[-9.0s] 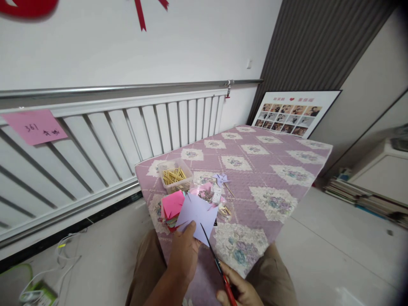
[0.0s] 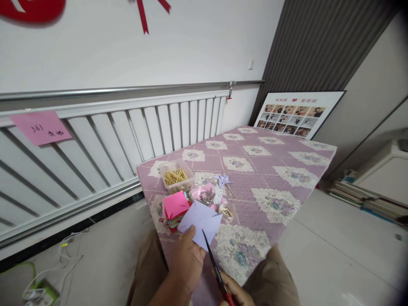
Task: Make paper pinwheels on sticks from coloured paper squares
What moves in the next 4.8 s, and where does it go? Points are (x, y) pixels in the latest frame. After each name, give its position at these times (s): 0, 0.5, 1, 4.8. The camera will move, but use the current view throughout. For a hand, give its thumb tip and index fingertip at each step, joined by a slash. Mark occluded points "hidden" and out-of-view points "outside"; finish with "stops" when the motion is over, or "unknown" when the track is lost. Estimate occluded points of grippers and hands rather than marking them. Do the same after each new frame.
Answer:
lavender paper square: (200, 223) (202, 232) (209, 253) (196, 223)
left hand: (197, 225)/(196, 218) (193, 228)/(196, 229) (199, 238)/(207, 248) (194, 222)/(193, 213)

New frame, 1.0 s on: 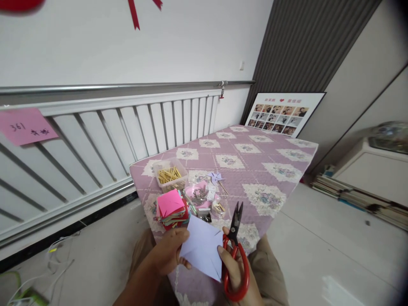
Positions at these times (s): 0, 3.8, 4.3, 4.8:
lavender paper square: (202, 247) (190, 219) (191, 219) (190, 225)
red-handled scissors: (233, 244) hidden hidden (238, 257)
left hand: (193, 233)/(200, 242) (188, 218)/(187, 210) (187, 217)/(187, 210) (186, 219)/(189, 215)

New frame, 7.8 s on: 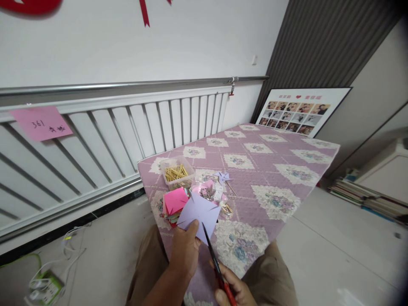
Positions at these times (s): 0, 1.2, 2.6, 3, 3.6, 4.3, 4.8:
lavender paper square: (200, 217) (199, 217) (203, 234) (204, 228) (202, 216) (205, 220) (210, 226)
red-handled scissors: hidden (219, 270) (250, 231) (248, 229) (252, 231) stops
left hand: (199, 219)/(197, 208) (200, 219)/(198, 214) (204, 234)/(200, 227) (203, 228)/(199, 225) (202, 219)/(201, 213) (203, 223)/(203, 217) (209, 229)/(210, 220)

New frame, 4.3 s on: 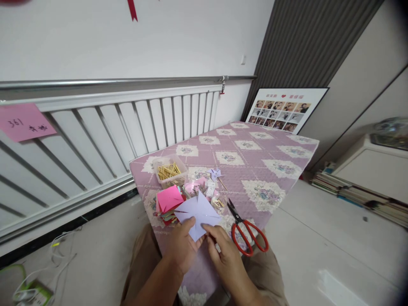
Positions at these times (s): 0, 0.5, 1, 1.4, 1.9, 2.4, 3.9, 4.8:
lavender paper square: (198, 214) (202, 220) (202, 220) (202, 221) (201, 221) (209, 240) (205, 229) (202, 222)
left hand: (195, 218)/(195, 212) (201, 223)/(201, 214) (201, 224)/(201, 219) (201, 225)/(202, 225) (200, 226)/(201, 224) (203, 243)/(211, 244) unknown
right hand: (211, 238)/(202, 227) (210, 238)/(205, 236) (208, 232)/(208, 241) (207, 232)/(208, 241) (211, 234)/(213, 237) (208, 239)/(207, 236) (212, 230)/(210, 229) (212, 244)/(205, 238)

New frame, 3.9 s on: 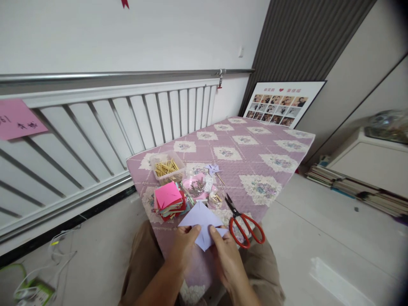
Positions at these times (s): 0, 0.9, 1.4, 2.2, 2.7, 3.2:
lavender paper square: (203, 224) (200, 217) (202, 219) (203, 222) (200, 222) (208, 233)
right hand: (210, 225)/(208, 223) (210, 239)/(203, 232) (207, 230)/(206, 239) (208, 229)/(207, 239) (214, 230)/(215, 227) (211, 232)/(207, 223)

